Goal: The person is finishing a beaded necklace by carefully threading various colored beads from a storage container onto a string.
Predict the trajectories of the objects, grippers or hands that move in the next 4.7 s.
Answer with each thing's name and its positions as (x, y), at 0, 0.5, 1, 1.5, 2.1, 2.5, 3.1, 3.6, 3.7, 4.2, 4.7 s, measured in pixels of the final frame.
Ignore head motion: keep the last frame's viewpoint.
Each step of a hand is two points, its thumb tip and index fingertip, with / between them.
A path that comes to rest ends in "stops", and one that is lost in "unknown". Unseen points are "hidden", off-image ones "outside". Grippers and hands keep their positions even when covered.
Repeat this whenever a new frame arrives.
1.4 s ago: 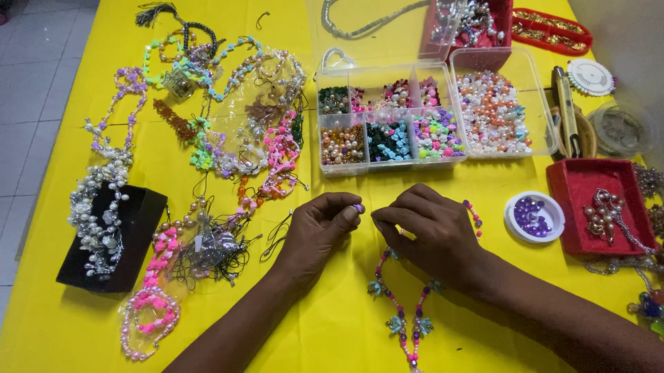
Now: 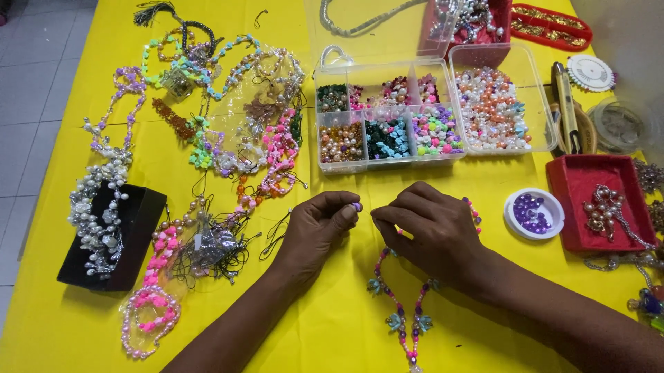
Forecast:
small lavender bead: (357, 207) (356, 206) (360, 209) (369, 218) (365, 213) (354, 208) (354, 208) hidden hidden hidden hidden
left hand: (355, 208)/(358, 200) (353, 206)/(356, 199) (361, 212)/(362, 202) (369, 218)/(366, 214) (313, 178)/(314, 181) (332, 191)/(326, 190) (318, 205)/(322, 173) (397, 189)/(400, 172) (420, 188)/(416, 171) (418, 182)/(416, 174) (399, 178)/(390, 161)
right hand: (379, 214)/(375, 217) (379, 215)/(374, 217) (378, 216)/(373, 217) (377, 217)/(370, 213) (371, 209)/(363, 207) (399, 193)/(393, 179) (449, 102)/(452, 102) (452, 110)/(456, 110) (450, 114)/(451, 108) (430, 187)/(423, 175) (431, 188)/(418, 181)

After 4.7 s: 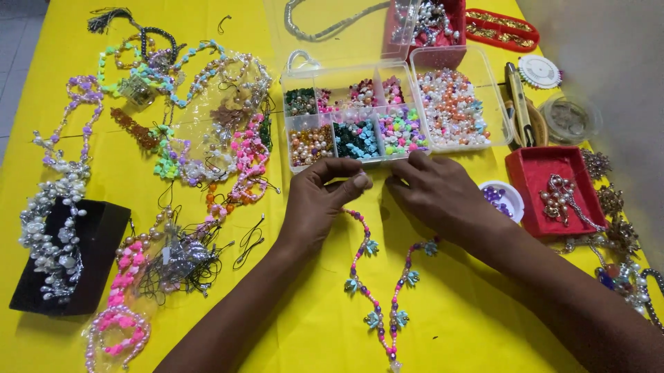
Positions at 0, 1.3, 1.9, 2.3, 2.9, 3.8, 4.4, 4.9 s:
small lavender bead: (362, 174) (370, 183) (371, 183) (373, 185) (383, 194) (416, 190) hidden hidden
left hand: (369, 179)/(360, 163) (371, 190)/(369, 176) (371, 189)/(369, 175) (373, 191)/(370, 176) (380, 200)/(382, 187) (375, 185)/(381, 173) (375, 184)/(381, 172) (373, 180)/(372, 161)
right hand: (401, 187)/(388, 181) (403, 200)/(393, 194) (402, 203)/(393, 196) (402, 203)/(395, 197) (399, 203)/(388, 198) (421, 191)/(403, 178) (417, 189)/(402, 180) (427, 183)/(416, 176)

